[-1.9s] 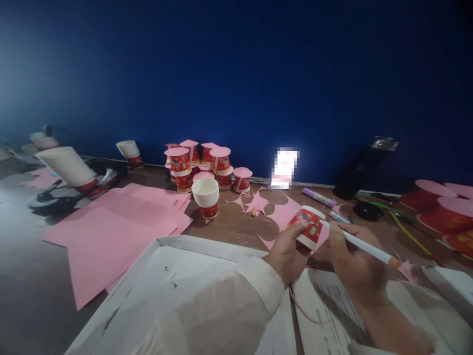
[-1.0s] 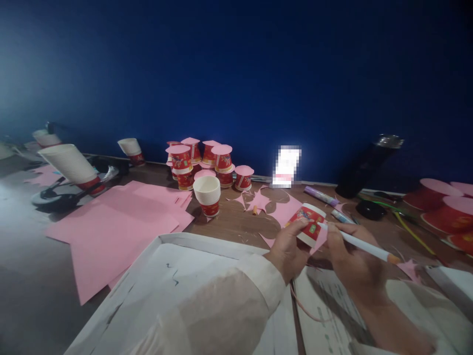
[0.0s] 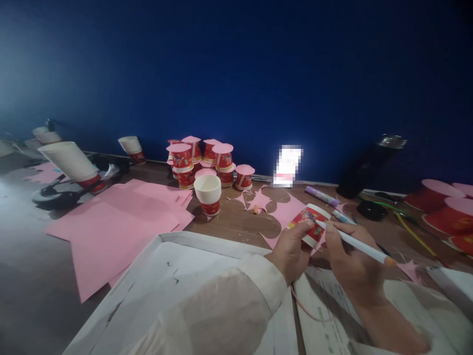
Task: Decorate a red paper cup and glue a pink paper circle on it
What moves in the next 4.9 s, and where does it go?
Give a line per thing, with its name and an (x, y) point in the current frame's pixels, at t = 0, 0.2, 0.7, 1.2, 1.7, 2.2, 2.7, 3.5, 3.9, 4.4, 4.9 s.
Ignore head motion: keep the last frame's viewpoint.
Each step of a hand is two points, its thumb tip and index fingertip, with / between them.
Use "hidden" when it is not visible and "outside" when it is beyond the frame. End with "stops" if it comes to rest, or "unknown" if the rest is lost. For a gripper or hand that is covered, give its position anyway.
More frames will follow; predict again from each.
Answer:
white marker with orange end: (357, 244) (358, 243) (358, 244) (361, 244) (363, 244) (369, 245) (368, 244) (367, 245) (361, 242) (363, 243) (365, 243)
right hand: (327, 225)/(325, 225) (328, 225)/(326, 225) (329, 225)/(326, 225) (330, 226)/(327, 226) (330, 225)/(328, 225) (337, 223)/(334, 220) stops

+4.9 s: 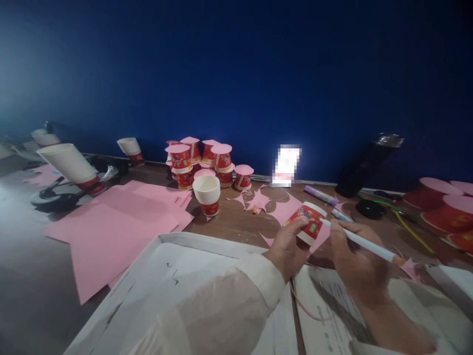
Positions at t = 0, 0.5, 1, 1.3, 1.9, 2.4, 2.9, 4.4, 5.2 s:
red paper cup with drawings: (309, 223) (310, 222) (316, 227) (315, 228) (336, 225) (342, 223) (319, 207) stops
white marker with orange end: (364, 242) (371, 243) (348, 231) (350, 235) hidden hidden (368, 230) (356, 238) (355, 239)
left hand: (313, 218)/(312, 216) (311, 218)/(308, 213) (316, 220)/(318, 217) (317, 221)/(321, 218) (342, 244)/(339, 233) (342, 236)/(338, 235) (325, 220)/(317, 224) (327, 221)/(324, 227) (326, 220)/(321, 229)
right hand: (333, 222)/(329, 221) (352, 219)/(346, 209) (335, 214)/(323, 211) (329, 212)/(317, 217) (352, 211)/(336, 215) (370, 207)/(346, 210) (361, 215)/(357, 209) (328, 223)/(328, 223) (326, 225)/(327, 226)

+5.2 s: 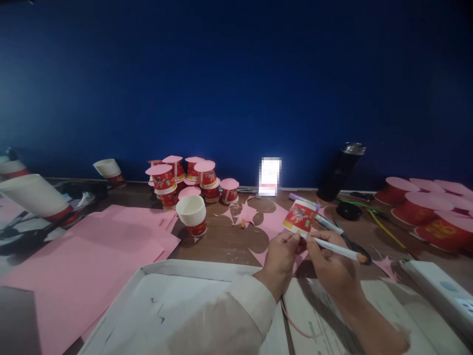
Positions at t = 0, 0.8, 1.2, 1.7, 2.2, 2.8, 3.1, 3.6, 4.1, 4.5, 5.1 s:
left hand: (307, 232)/(304, 240) (302, 231)/(301, 234) (299, 228)/(296, 233) (299, 229)/(297, 234) (299, 229)/(296, 234) (297, 228)/(295, 232) (297, 227)/(295, 233) (299, 229)/(297, 233) (301, 230)/(299, 234) (294, 227)/(295, 229) (293, 227)/(294, 231)

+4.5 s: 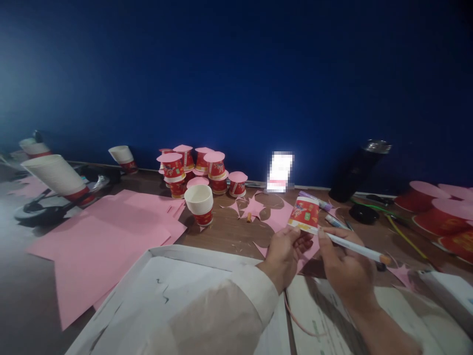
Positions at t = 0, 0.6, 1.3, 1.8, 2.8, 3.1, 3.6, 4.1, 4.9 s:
red paper cup with drawings: (305, 214) (305, 214) (304, 215) (304, 213) (305, 215) (306, 214) (323, 222) (324, 222) (305, 217)
left hand: (304, 225)/(305, 227) (303, 224)/(303, 229) (303, 223)/(304, 228) (300, 224)/(302, 227) (301, 225)/(303, 227) (298, 226)/(303, 227) (304, 231)/(312, 232) (329, 239)/(326, 243) (312, 227)/(309, 235)
right hand: (321, 231)/(322, 231) (321, 231)/(322, 233) (319, 232)/(321, 232) (321, 232)/(321, 233) (321, 231)/(322, 231) (327, 231)/(326, 230) (337, 218)/(327, 218) (325, 223)/(326, 220) (319, 232)/(316, 232)

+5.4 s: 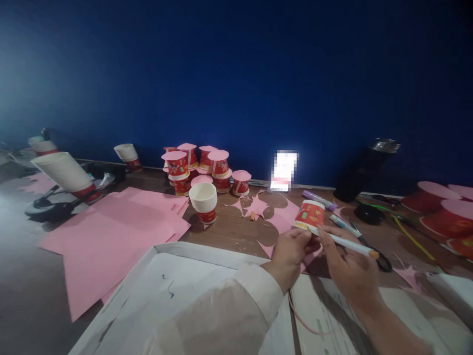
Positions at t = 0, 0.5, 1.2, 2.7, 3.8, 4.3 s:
white marker with orange end: (349, 244) (352, 243) (363, 244) (354, 241) (358, 241) (359, 241)
right hand: (322, 232)/(320, 231) (326, 231)/(322, 231) (334, 231)/(331, 229) stops

